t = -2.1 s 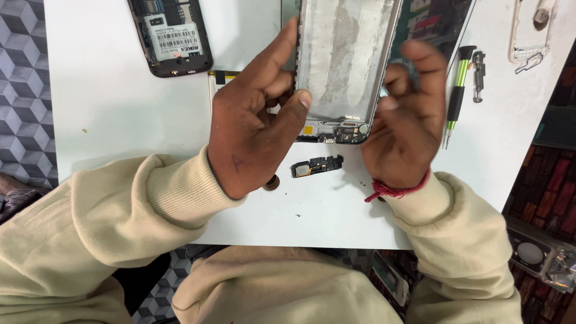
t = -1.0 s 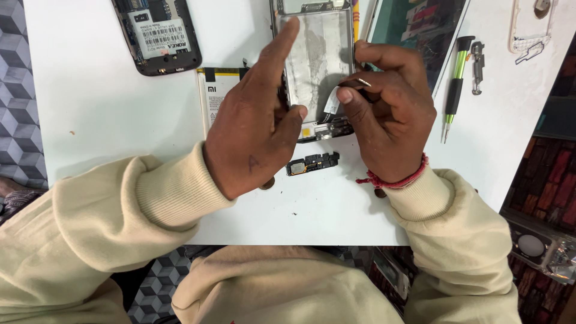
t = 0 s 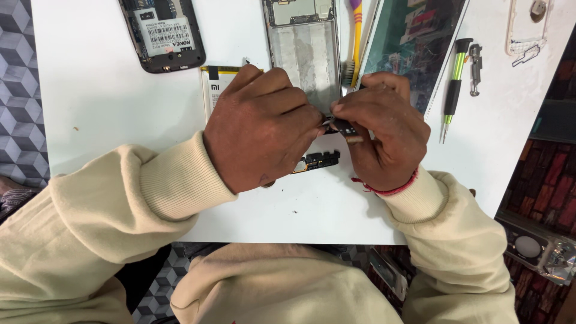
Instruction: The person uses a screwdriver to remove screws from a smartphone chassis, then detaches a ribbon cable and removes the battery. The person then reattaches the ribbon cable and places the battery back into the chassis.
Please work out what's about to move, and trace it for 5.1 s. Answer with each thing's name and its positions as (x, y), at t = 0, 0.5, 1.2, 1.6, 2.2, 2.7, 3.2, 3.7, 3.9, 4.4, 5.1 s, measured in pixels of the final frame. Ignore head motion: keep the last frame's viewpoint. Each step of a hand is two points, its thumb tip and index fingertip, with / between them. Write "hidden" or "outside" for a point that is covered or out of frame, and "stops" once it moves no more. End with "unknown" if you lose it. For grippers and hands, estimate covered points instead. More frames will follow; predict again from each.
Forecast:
black ribbon cable with white label: (331, 121) (324, 132) (325, 136) (328, 132) (322, 112) (325, 86) stops
black speaker module: (315, 161) (315, 161) (315, 161) (315, 161) (308, 166) (316, 149) (314, 141) stops
left hand: (318, 132)/(307, 126) (305, 126)/(306, 120) (311, 131)/(308, 128) (315, 143)/(309, 127) (315, 126)/(311, 115) (302, 106)/(307, 84) (296, 146)/(305, 132) (287, 141)/(290, 135) (285, 138)/(289, 134) (281, 140)/(289, 139) (286, 137)/(291, 138)
right hand: (342, 114)/(343, 107) (332, 135)/(333, 111) (340, 145)/(343, 138) (332, 145)/(340, 140) (319, 173)/(325, 167) (329, 156)/(332, 155) (325, 136)/(328, 129) (325, 138)/(331, 130) (334, 140)/(333, 135) (328, 147)/(326, 140) (331, 149)/(330, 142)

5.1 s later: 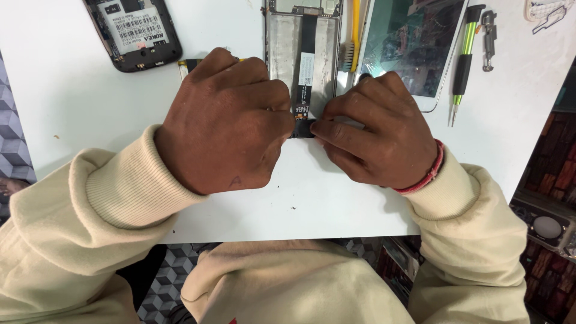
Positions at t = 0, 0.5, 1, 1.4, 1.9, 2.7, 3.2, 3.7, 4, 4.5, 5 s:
open smartphone chassis: (303, 45) (303, 45) (303, 45) (303, 45) (303, 45) (302, 36) (297, 36) (304, 37) (307, 41) (308, 47) (314, 36)
black speaker module: (302, 129) (306, 127) (300, 128) (301, 128) (305, 122) (314, 119) (311, 121) (313, 125) (323, 131) (313, 137) (311, 136)
left hand: (271, 127)/(276, 127) (283, 127)/(281, 126) (267, 138)/(289, 123) (272, 133)/(289, 124) (286, 126)/(278, 128) (283, 131)/(294, 119) (289, 131)/(297, 116) (301, 140)/(317, 129) (291, 142)/(310, 124) (281, 122)/(252, 36) (293, 136)/(248, 19)
right hand: (321, 136)/(318, 129) (329, 133)/(325, 127) (324, 134)/(318, 128) (325, 136)/(319, 129) (331, 132)/(316, 126) (368, 114)/(347, 105) (326, 131)/(327, 106) (329, 120)/(339, 103) (345, 114)/(344, 113) (348, 116)/(347, 122) (344, 126)/(341, 124)

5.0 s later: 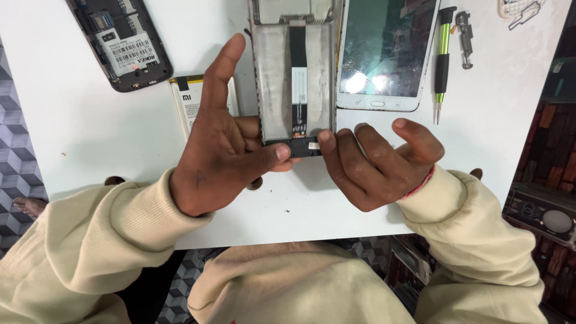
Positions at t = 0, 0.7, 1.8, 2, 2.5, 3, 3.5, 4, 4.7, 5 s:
open smartphone chassis: (295, 54) (316, 94) (347, 138) (353, 138) (364, 133) (361, 129) (357, 149) (353, 150) (344, 125) (326, 114)
black ribbon cable with white label: (299, 81) (307, 215) (337, 163) (342, 162) (349, 157) (346, 158) (337, 175) (338, 178) (332, 156) (317, 145)
black speaker module: (295, 148) (307, 164) (324, 186) (328, 188) (336, 194) (331, 195) (318, 213) (319, 214) (319, 199) (306, 191)
left hand: (279, 148)/(233, 44) (289, 168)/(265, 95) (320, 189)/(314, 105) (325, 193)/(322, 107) (336, 193)/(326, 129) (360, 153)/(341, 107) (351, 159)/(334, 138) (352, 163)/(340, 135) (340, 133)/(328, 106) (326, 120)/(313, 94)
right hand: (329, 136)/(326, 135) (326, 169)/(324, 150) (362, 140)/(381, 103) (368, 134)/(390, 95) (377, 121)/(400, 86) (374, 115)/(385, 91) (396, 116)/(433, 90) (408, 107)/(415, 99) (393, 69)/(406, 38) (366, 91)/(364, 50)

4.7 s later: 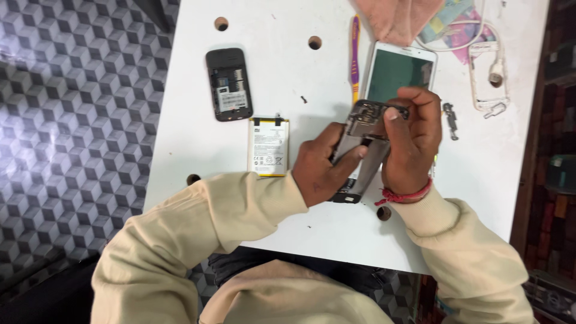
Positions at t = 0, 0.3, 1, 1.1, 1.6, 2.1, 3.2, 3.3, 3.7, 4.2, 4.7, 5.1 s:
open smartphone chassis: (364, 148) (352, 141) (352, 146) (352, 146) (358, 149) (357, 149) (352, 147) (350, 146) (355, 149) (359, 156) (363, 155) (357, 154)
black ribbon cable with white label: (355, 169) (345, 161) (343, 164) (344, 163) (348, 168) (346, 167) (342, 166) (341, 165) (345, 168) (349, 175) stops
black speaker module: (345, 198) (336, 191) (334, 194) (336, 193) (340, 195) (340, 193) (333, 195) (333, 194) (338, 195) (346, 197) (351, 195) (344, 199)
left hand: (361, 151)/(353, 135) (352, 141)/(344, 128) (349, 139)/(343, 134) (347, 140)/(342, 135) (345, 146)/(336, 143) (345, 144)/(336, 145) (345, 139)/(339, 133) (344, 135)/(340, 128) (344, 142)/(342, 135) (345, 155)/(340, 145) (350, 159)/(348, 145) (347, 147)/(347, 127)
right hand: (394, 113)/(401, 97) (378, 124)/(377, 103) (362, 133)/(369, 111) (364, 134)/(368, 113) (366, 140)/(367, 121) (364, 142)/(368, 123) (362, 136)/(360, 124) (361, 135)/(361, 124) (365, 138)/(368, 127) (361, 149)/(369, 139) (368, 152)/(369, 144) (389, 146)/(366, 129)

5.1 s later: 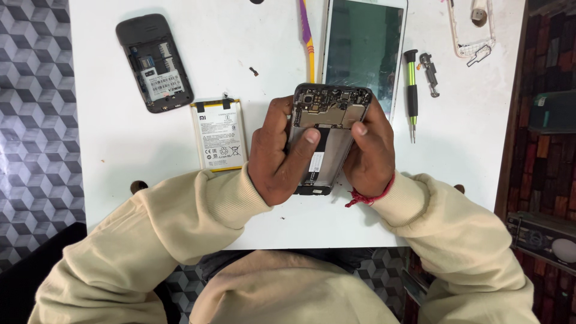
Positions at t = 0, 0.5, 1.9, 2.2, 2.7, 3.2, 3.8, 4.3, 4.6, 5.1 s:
open smartphone chassis: (324, 135) (321, 134) (284, 83) (292, 91) (294, 95) (288, 103) (303, 115) (312, 125) stops
black ribbon cable with white label: (317, 159) (318, 156) (293, 109) (303, 114) (300, 115) (289, 128) (297, 137) (305, 142) stops
black speaker module: (312, 190) (316, 188) (303, 148) (306, 155) (303, 161) (284, 170) (286, 176) (294, 183) stops
left hand: (309, 129)/(309, 103) (301, 129)/(303, 99) (271, 112)/(263, 68) (288, 117)/(268, 69) (297, 119)/(270, 63) (285, 96)/(280, 88) (301, 104)/(294, 101) (302, 141)/(303, 102) (308, 139)/(307, 99) (305, 139)/(308, 103)
right hand: (360, 122)/(334, 102) (345, 130)/(338, 107) (331, 126)/(329, 116) (316, 137)/(318, 123) (312, 141)/(305, 124) (299, 157)/(295, 147) (290, 180)/(293, 152) (310, 155)/(311, 128) (312, 150)/(313, 125) (316, 142)/(318, 125)

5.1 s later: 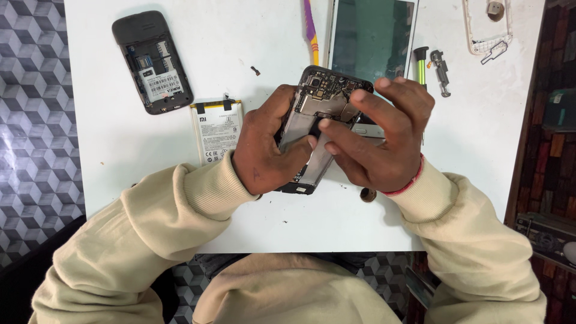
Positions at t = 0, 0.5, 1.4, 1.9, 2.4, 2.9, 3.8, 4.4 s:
open smartphone chassis: (319, 128) (320, 129) (325, 139) (332, 157) (328, 152) (327, 153) (317, 107) (269, 68)
black ribbon cable with white label: (311, 144) (312, 152) (317, 160) (320, 178) (322, 175) (325, 179) (327, 148) (316, 158)
black speaker module: (295, 188) (297, 188) (296, 196) (299, 207) (299, 207) (297, 208) (308, 178) (307, 141)
left hand: (309, 140)/(312, 103) (293, 141)/(313, 100) (304, 148)/(322, 103) (308, 161)/(336, 120) (310, 160)/(335, 118) (313, 160)/(337, 118) (315, 125)/(302, 81) (265, 82)/(235, 48)
right hand: (321, 143)/(323, 126) (328, 135)/(329, 122) (339, 126)/(333, 124) (324, 146)/(349, 140) (331, 151)/(345, 140) (329, 160)/(356, 152) (325, 160)/(341, 138) (350, 208)/(337, 188)

